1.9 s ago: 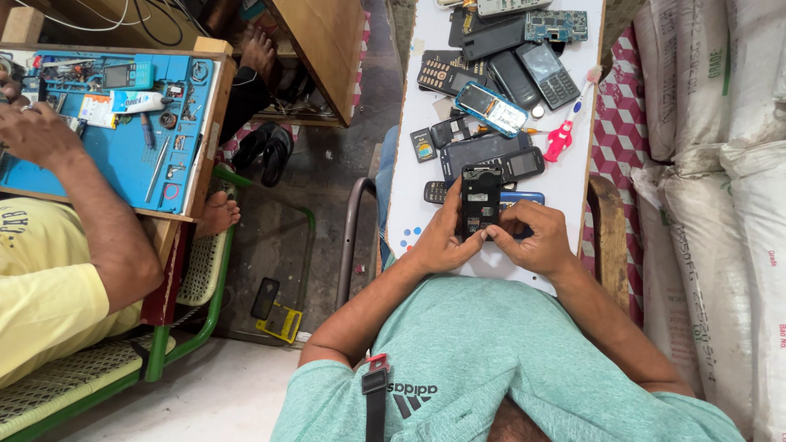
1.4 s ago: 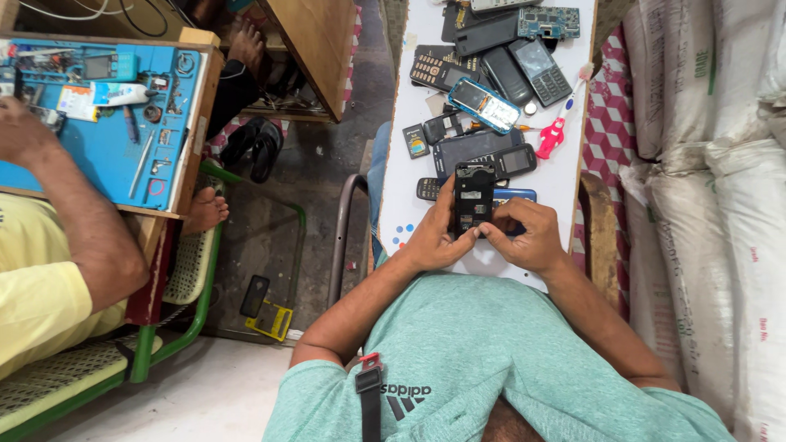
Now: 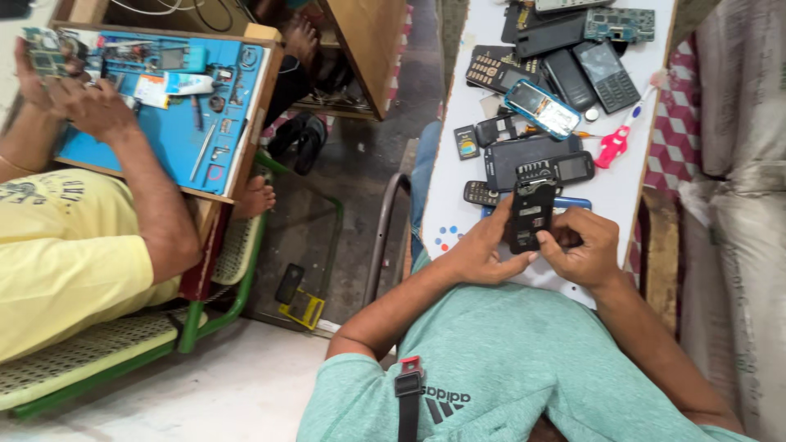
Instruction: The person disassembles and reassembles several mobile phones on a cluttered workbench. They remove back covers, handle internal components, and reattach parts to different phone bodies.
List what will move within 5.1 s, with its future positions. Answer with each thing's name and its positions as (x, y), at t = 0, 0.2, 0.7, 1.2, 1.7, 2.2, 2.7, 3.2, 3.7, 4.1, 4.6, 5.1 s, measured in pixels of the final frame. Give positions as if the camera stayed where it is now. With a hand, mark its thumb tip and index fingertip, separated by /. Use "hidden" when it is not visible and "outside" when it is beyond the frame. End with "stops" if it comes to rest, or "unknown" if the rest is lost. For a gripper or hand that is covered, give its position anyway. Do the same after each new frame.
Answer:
black phone with back cover off: (531, 217) (529, 215) (525, 213) (519, 211) stops
left hand: (530, 257)/(518, 185) (530, 254)/(522, 188) (527, 248)/(510, 184) (526, 247)/(504, 180) (524, 245)/(504, 178) (525, 245)/(508, 180) (524, 244)/(506, 177) (524, 243)/(510, 180) (524, 244)/(509, 179) stops

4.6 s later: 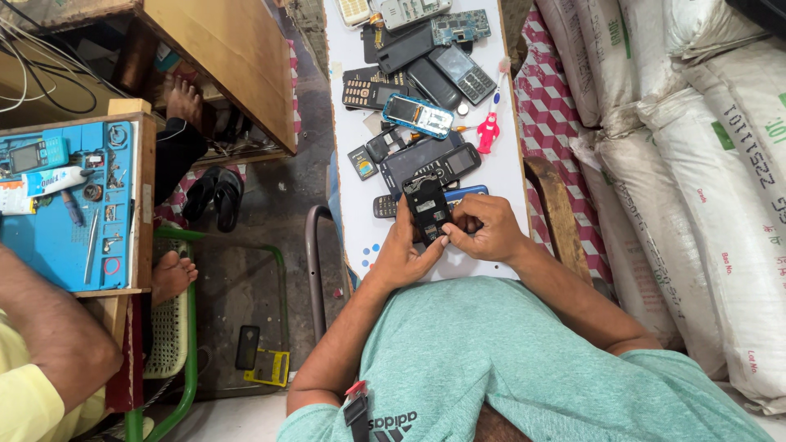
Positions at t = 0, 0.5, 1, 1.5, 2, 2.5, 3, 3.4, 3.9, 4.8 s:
left hand: (444, 238)/(412, 183) (444, 238)/(409, 181) (444, 238)/(411, 182) (443, 238)/(411, 183) (444, 239)/(412, 181) (446, 238)/(413, 180) (447, 237)/(413, 181) (449, 239)/(423, 186) (443, 241)/(413, 180) (444, 242)/(399, 173)

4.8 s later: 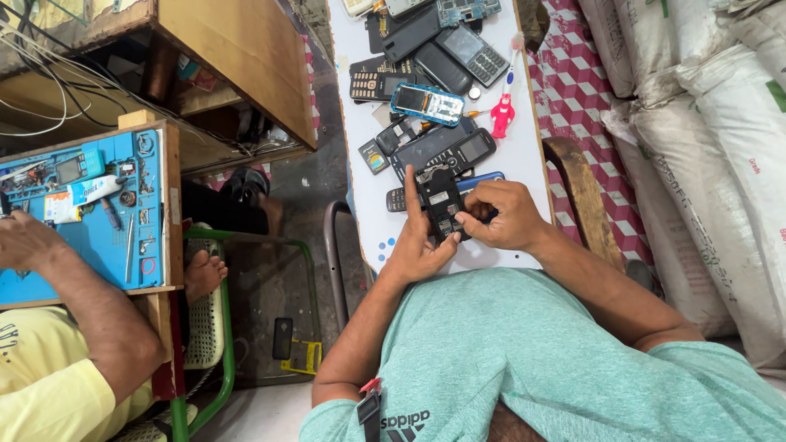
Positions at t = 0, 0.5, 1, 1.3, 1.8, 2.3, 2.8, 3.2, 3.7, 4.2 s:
black phone with back cover off: (442, 204) (444, 209) (447, 217) (447, 217) (442, 214) (443, 214) (445, 219) (449, 219) (447, 216) (456, 197)
left hand: (454, 236)/(405, 167) (455, 234)/(410, 168) (455, 231)/(401, 168) (452, 230)/(398, 168) (446, 226)/(395, 171) (446, 226)/(404, 172) (447, 227)/(420, 177) (448, 230)/(424, 177) (447, 227)/(418, 175) (432, 222)/(396, 166)
right hand: (459, 218)/(471, 212) (463, 218)/(476, 212) (465, 221)/(478, 215) (464, 222)/(477, 217) (462, 219)/(472, 214) (460, 219)/(471, 214) (458, 219)/(470, 213) (459, 217)/(474, 219) (457, 212)/(473, 213) (462, 197)/(472, 190)

